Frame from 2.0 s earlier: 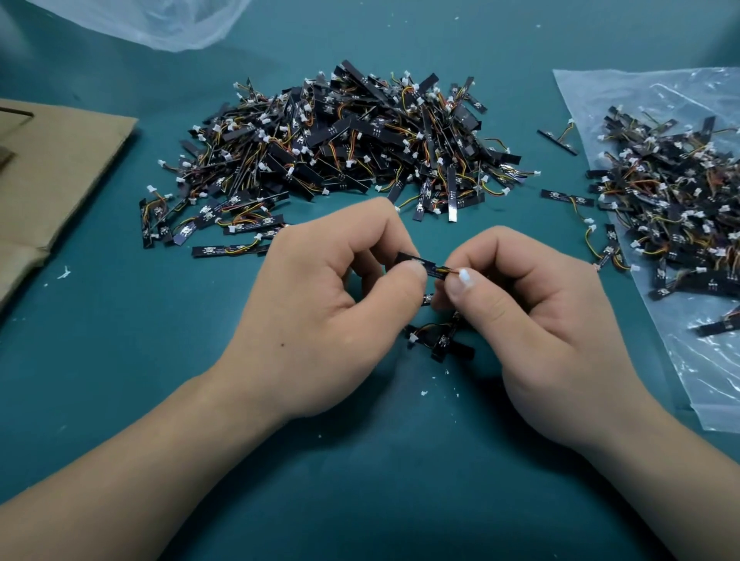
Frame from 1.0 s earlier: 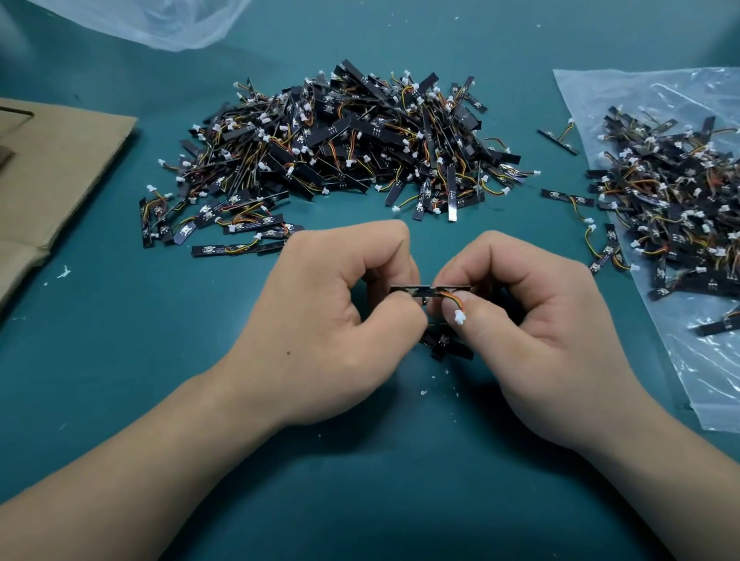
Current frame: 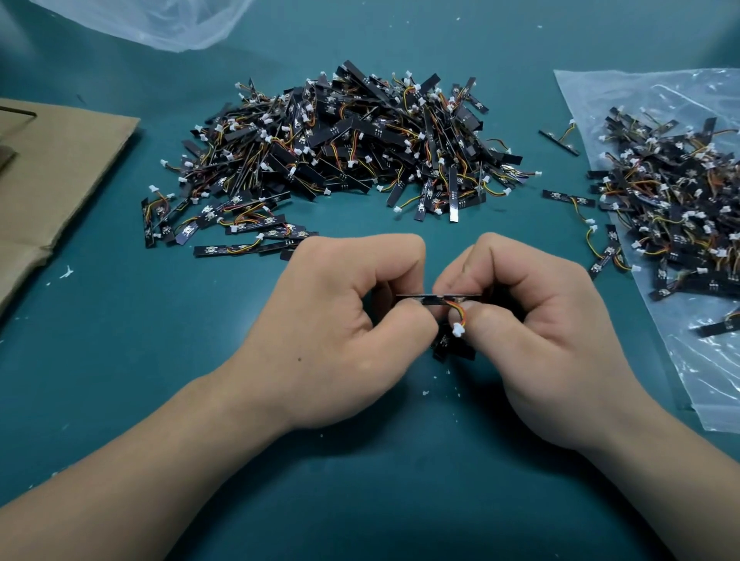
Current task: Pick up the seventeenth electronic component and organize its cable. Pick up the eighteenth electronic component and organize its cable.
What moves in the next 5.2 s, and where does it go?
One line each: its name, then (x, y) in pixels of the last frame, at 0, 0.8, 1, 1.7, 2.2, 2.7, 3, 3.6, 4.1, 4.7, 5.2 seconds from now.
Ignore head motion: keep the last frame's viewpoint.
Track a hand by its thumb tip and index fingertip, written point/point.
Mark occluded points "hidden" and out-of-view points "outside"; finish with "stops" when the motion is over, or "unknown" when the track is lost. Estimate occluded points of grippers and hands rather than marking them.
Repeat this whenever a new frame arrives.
black circuit strip with cable: (439, 298) (438, 300) (436, 298) (435, 302) (439, 245) (716, 318) stops
black circuit strip with cable: (459, 349) (459, 349) (459, 349) (459, 349) (459, 349) (459, 349) (459, 349) (403, 309) (427, 294) (462, 271) (484, 263)
left hand: (416, 300)/(394, 318) (410, 299)/(390, 317) (408, 299)/(389, 315) (405, 302)/(389, 318) (413, 263)/(419, 270) (430, 305)/(431, 301) (404, 287)/(416, 284) (382, 259)/(405, 253) (426, 256)/(420, 281) (433, 251)/(426, 284) (436, 257)/(455, 256)
right hand: (452, 309)/(456, 320) (454, 309)/(453, 322) (446, 311)/(452, 323) (445, 313)/(452, 325) (451, 277)/(457, 321) (478, 245)/(459, 248) (455, 288)/(433, 270) (404, 312)/(410, 311) (437, 272)/(441, 280) (485, 241)/(468, 314) (513, 238)/(513, 296)

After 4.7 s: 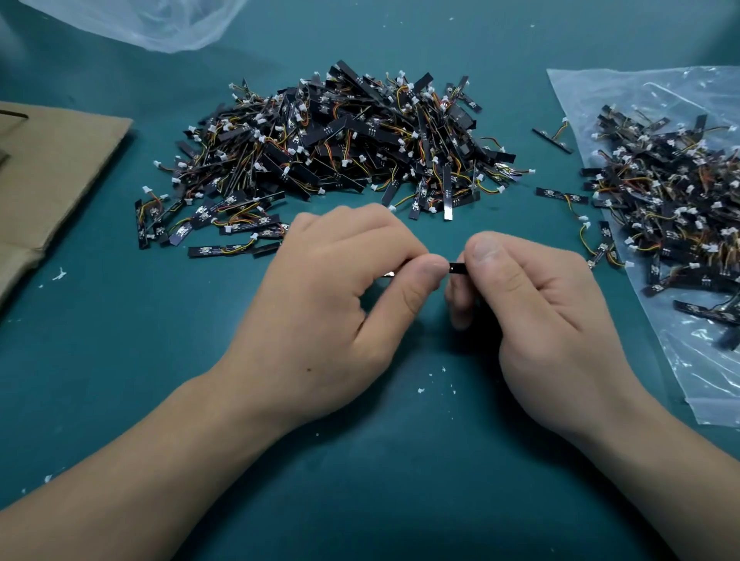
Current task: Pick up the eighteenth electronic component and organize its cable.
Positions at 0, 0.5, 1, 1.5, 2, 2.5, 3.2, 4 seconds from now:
black circuit strip with cable: (456, 268) (476, 261) (435, 303) (446, 259) (445, 269) (447, 267) (449, 274) (437, 295)
left hand: (427, 249)/(421, 283) (430, 255)/(449, 254) (436, 255)/(463, 193) (414, 256)/(414, 291) (427, 259)/(403, 302) (425, 254)/(405, 301) (419, 258)/(398, 308) (409, 271)/(389, 320)
right hand: (478, 238)/(463, 312) (506, 235)/(507, 293) (471, 270)/(464, 324) (476, 247)/(459, 291) (464, 263)/(451, 294) (465, 264)/(453, 293) (468, 268)/(463, 305) (458, 295)/(474, 339)

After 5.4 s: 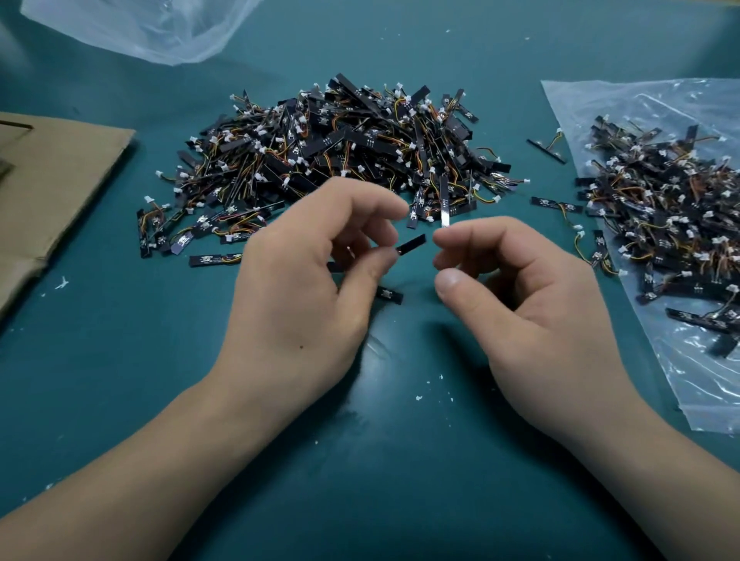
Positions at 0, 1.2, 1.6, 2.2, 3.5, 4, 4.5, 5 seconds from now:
black circuit strip with cable: (407, 246) (448, 268) (446, 282) (442, 305) (444, 301) (445, 288) (442, 285) (627, 109)
left hand: (384, 253)/(402, 212) (436, 264)/(436, 274) (449, 282)/(435, 301) (427, 276)/(376, 348) (437, 279)/(420, 342) (443, 263)/(420, 287) (436, 263)/(415, 290) (352, 236)/(383, 243)
right hand: (442, 279)/(435, 247) (472, 269)/(446, 319) (470, 272)/(471, 336) (453, 292)/(455, 350) (455, 299)/(454, 332) (457, 287)/(445, 316) (454, 285)/(452, 310) (549, 212)/(507, 213)

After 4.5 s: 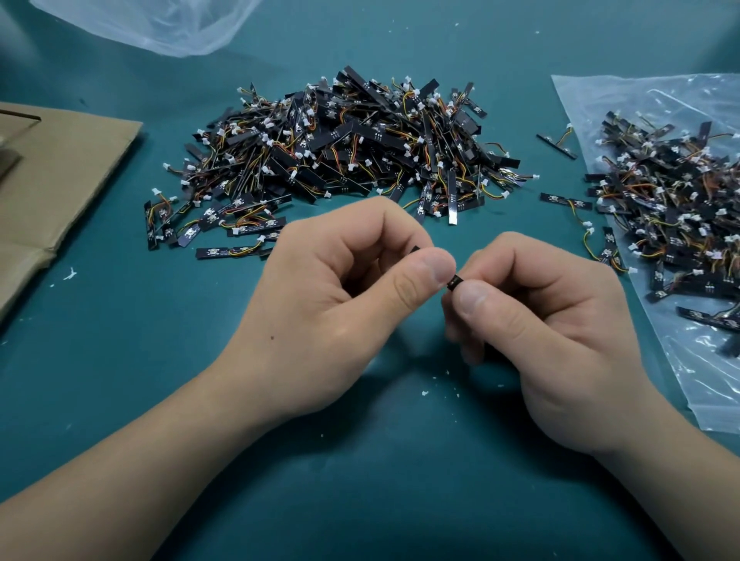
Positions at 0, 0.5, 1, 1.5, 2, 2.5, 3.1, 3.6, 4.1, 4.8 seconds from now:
black circuit strip with cable: (452, 280) (647, 100) hidden hidden hidden hidden hidden hidden hidden hidden
black circuit strip with cable: hidden (391, 288) (422, 262) (439, 258) (443, 265) (438, 268) (440, 275) (438, 278) (430, 281) hidden
left hand: (446, 257)/(424, 284) (361, 230)/(392, 237) (397, 263)/(417, 249) (413, 255)/(425, 283) (423, 262)/(426, 293) (417, 267)/(427, 295) (413, 270)/(421, 301) (412, 272)/(420, 302) (400, 271)/(408, 302) (368, 241)/(396, 185)
right hand: (464, 280)/(461, 305) (563, 206)/(519, 207) (442, 276)/(436, 239) (462, 253)/(460, 278) (468, 257)/(465, 290) (462, 260)/(466, 291) (468, 265)/(471, 298) (465, 271)/(466, 303) (455, 278)/(456, 320) (451, 275)/(437, 272)

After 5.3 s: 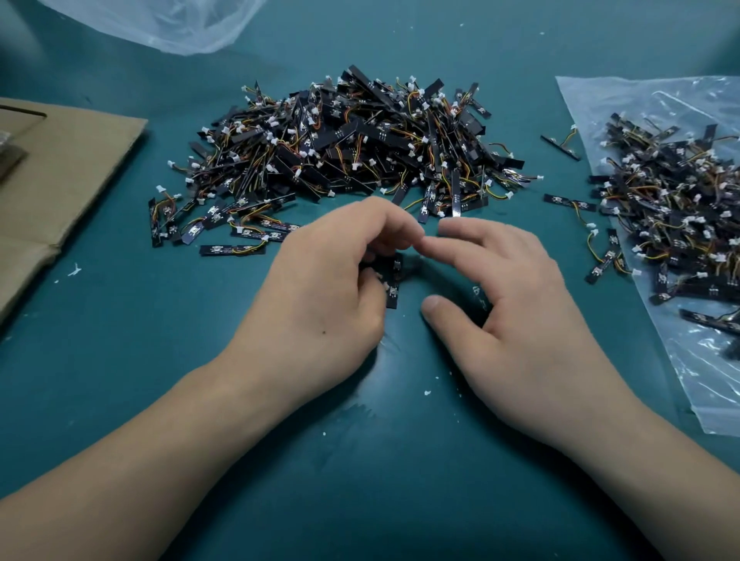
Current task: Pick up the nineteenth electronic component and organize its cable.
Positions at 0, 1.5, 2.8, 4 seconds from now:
black circuit strip with cable: (393, 287) (425, 278) (472, 292) (453, 302)
left hand: (352, 279)/(415, 236) (413, 264)/(417, 280) (447, 309)/(433, 321) (423, 329)/(416, 356)
right hand: (432, 301)/(414, 240) (437, 277)/(441, 277) (482, 295)/(473, 300) (454, 300)/(451, 305)

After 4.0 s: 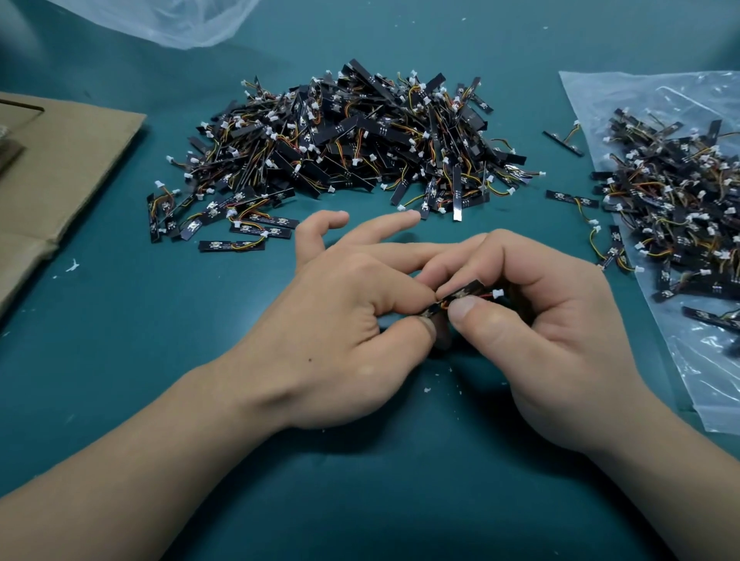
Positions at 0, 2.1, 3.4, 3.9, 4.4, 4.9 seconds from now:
black circuit strip with cable: (453, 298) (455, 302) (455, 296) (436, 290) (461, 234) (596, 105)
left hand: (423, 325)/(416, 353) (435, 317)/(417, 346) (433, 310)/(418, 347) (410, 297)/(411, 340) (359, 238)/(397, 187) (352, 271)/(423, 240)
right hand: (455, 296)/(451, 301) (460, 304)/(453, 308) (458, 297)/(453, 306) (462, 268)/(451, 296) (498, 243)/(491, 296) (435, 285)/(429, 263)

